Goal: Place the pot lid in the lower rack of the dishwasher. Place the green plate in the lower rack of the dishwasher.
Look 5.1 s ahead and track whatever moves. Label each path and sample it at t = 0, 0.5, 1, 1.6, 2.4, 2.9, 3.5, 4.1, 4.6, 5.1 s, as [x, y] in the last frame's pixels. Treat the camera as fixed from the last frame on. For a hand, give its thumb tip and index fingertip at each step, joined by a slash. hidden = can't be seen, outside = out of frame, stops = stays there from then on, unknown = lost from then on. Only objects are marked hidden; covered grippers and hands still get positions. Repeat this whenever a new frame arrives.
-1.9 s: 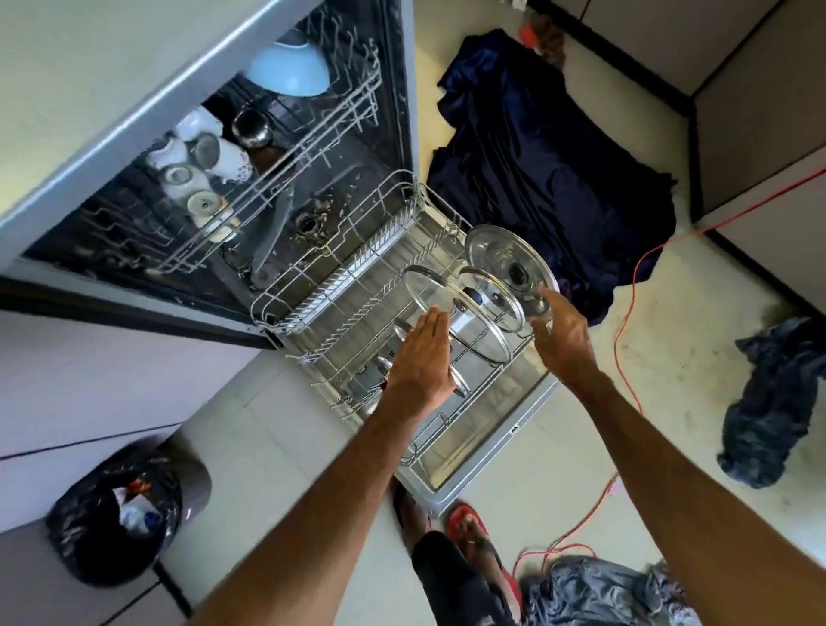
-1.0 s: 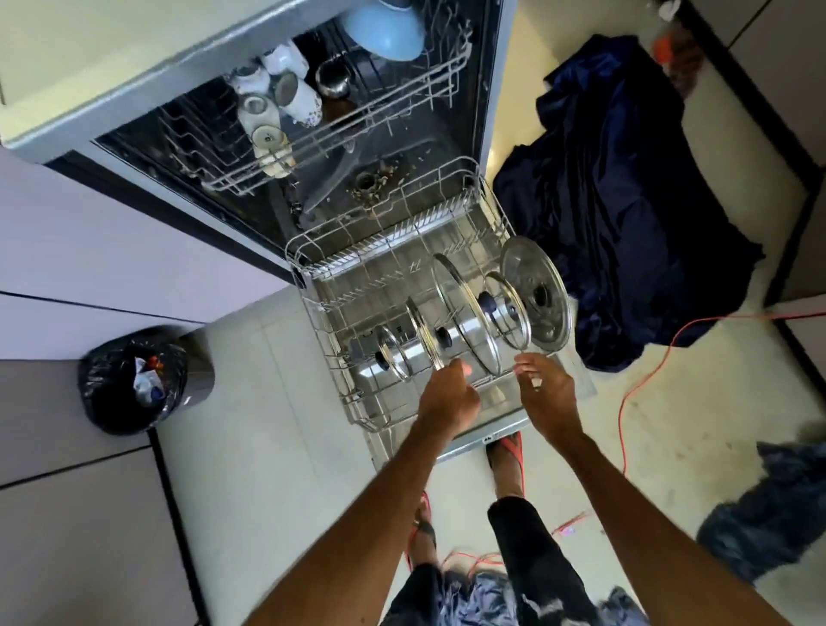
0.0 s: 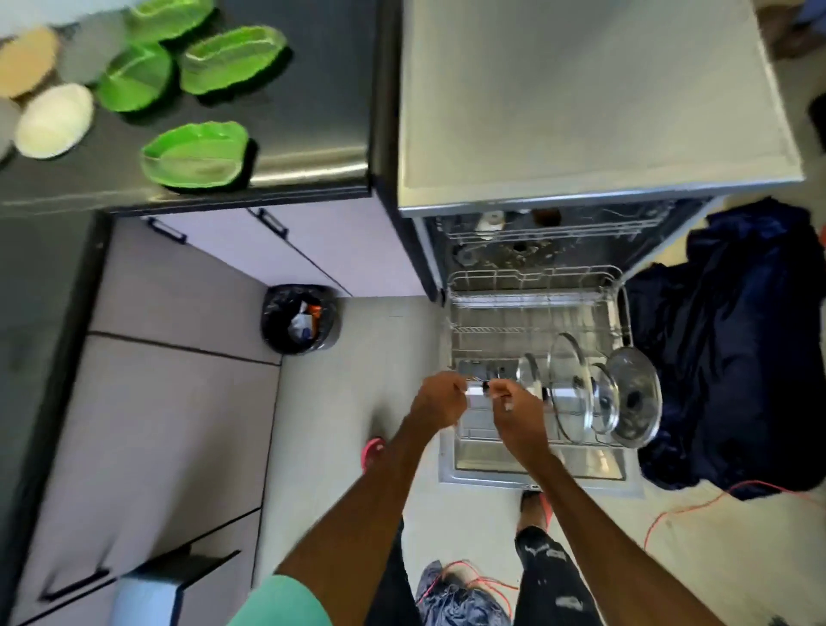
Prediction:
green leaf-shaped plate: [196, 155] [196, 155] [186, 157] [190, 150] [141, 100] [141, 100] [175, 160] [315, 251] [482, 294] [488, 312]
green leaf-shaped plate: [232, 59] [232, 59] [232, 59] [232, 59] [226, 59] [225, 85] [222, 132] [365, 303] [540, 325] [521, 340]
left hand: [459, 397]/[461, 400] [183, 262]/[201, 266] [94, 175]/[111, 184] [129, 117]/[161, 169] [102, 92]/[106, 93] [109, 105]/[110, 105] [123, 146]/[142, 172] [279, 222]/[301, 252] [479, 261]/[462, 275] [496, 290]/[484, 296]
right hand: [496, 392]/[489, 390] [229, 253]/[211, 239] [197, 159]/[201, 137] [194, 102]/[191, 101] [237, 63]/[260, 19] unknown

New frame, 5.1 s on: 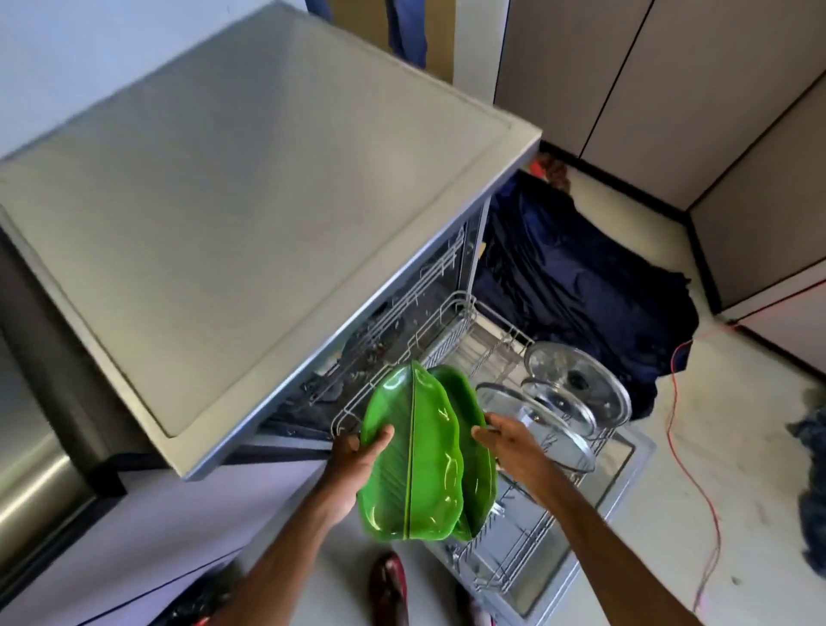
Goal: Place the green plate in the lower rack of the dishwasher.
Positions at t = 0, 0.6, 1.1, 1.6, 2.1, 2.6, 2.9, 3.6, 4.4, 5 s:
green leaf-shaped plate: [410, 454] [364, 452] [376, 448] [392, 448] [396, 458] [396, 458] [386, 443] [384, 448] [379, 443] [371, 437]
green leaf-shaped plate: [470, 449] [464, 439] [453, 441] [453, 448] [401, 415] [401, 429] [420, 419] [436, 433] stops
left hand: [398, 429]/[390, 441] [351, 456]/[354, 451] [374, 459]/[364, 452] [397, 448]/[389, 458] [365, 424]/[393, 447] [376, 450]/[380, 440] [381, 436]/[376, 454] [394, 461]/[390, 461] [397, 462]/[393, 462] [394, 452]/[388, 452]
right hand: [477, 435]/[469, 433] [482, 434]/[493, 429] [471, 442]/[476, 434] [470, 449]/[475, 439] [430, 402]/[420, 394] [434, 415]/[425, 431] [426, 431]/[432, 420] [441, 445]/[447, 436] stops

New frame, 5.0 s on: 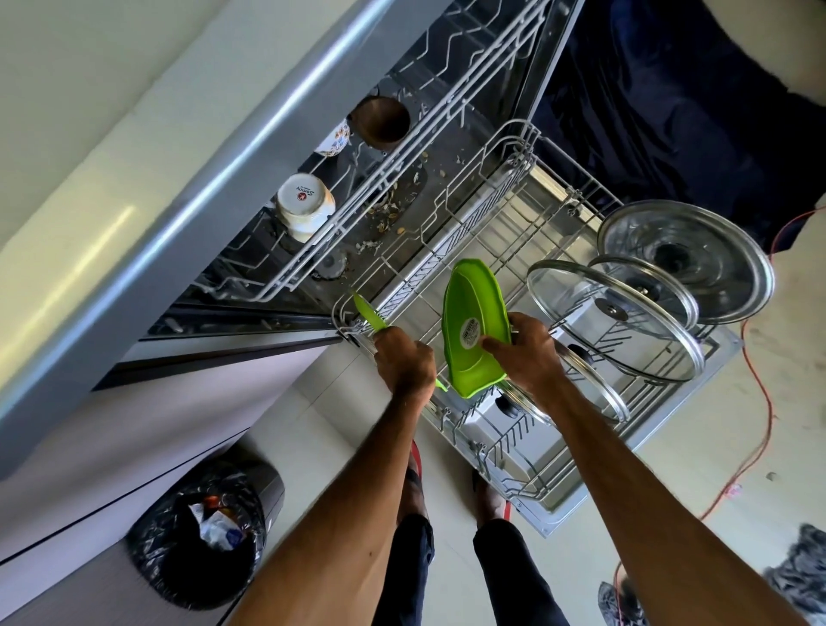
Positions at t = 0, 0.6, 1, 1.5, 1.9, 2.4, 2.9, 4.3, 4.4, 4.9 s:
green leaf-shaped plate: [385, 329] [403, 334] [385, 329] [391, 329] [401, 338] [416, 353] stops
green leaf-shaped plate: [475, 328] [427, 301] [392, 319] [404, 315] [415, 325] [428, 336] stops
left hand: [417, 350]/[408, 348] [414, 325]/[403, 349] [406, 340]/[411, 347] [406, 336]/[408, 346] [403, 341]/[399, 361] [328, 429]/[325, 433] unknown
right hand: [482, 341]/[493, 325] [454, 322]/[450, 305] [424, 355]/[415, 332] [426, 348]/[421, 321] [456, 366]/[460, 335] [395, 407]/[376, 356] unknown

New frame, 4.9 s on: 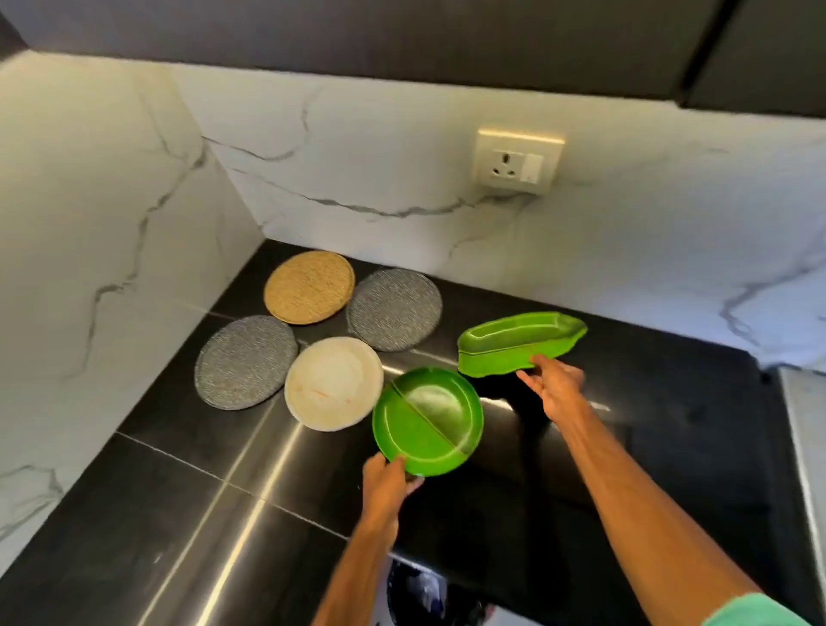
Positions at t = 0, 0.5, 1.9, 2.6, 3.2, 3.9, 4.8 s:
green leaf-shaped plate: [519, 343] [763, 625] outside outside outside outside outside
round green plate: [427, 421] [601, 513] outside outside outside outside outside
left hand: [407, 463]/[413, 450] [565, 538]/[580, 542] outside outside outside outside outside
right hand: [528, 361]/[533, 360] outside outside outside outside outside outside

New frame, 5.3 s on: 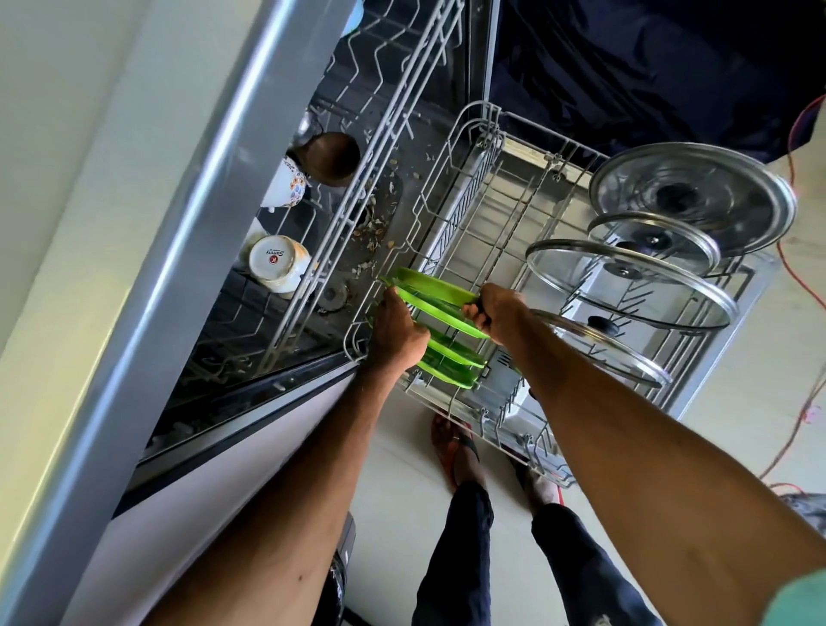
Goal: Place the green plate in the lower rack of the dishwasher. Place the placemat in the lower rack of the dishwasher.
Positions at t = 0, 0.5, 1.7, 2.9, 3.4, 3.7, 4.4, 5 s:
round green plate: [436, 290] [444, 284] [463, 291] stops
left hand: [410, 335]/[395, 291] [414, 330]/[399, 275] outside outside outside outside outside outside
right hand: [481, 297]/[467, 305] [495, 284]/[502, 290] outside outside outside outside outside outside

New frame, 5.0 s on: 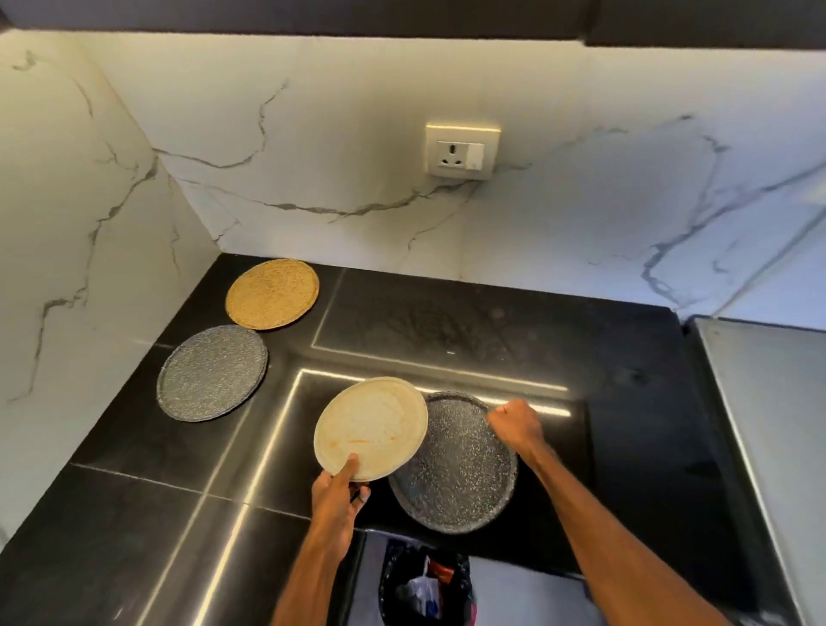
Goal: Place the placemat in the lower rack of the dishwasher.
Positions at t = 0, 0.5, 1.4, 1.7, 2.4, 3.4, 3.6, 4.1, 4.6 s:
round cream plate: [370, 428] [709, 589] outside outside outside outside outside stops
grey speckled round plate: [454, 463] outside outside outside outside outside outside outside outside
left hand: [361, 462]/[357, 458] outside/[663, 604] outside outside outside outside outside outside outside
right hand: [497, 425]/[498, 430] outside outside outside outside outside outside outside outside

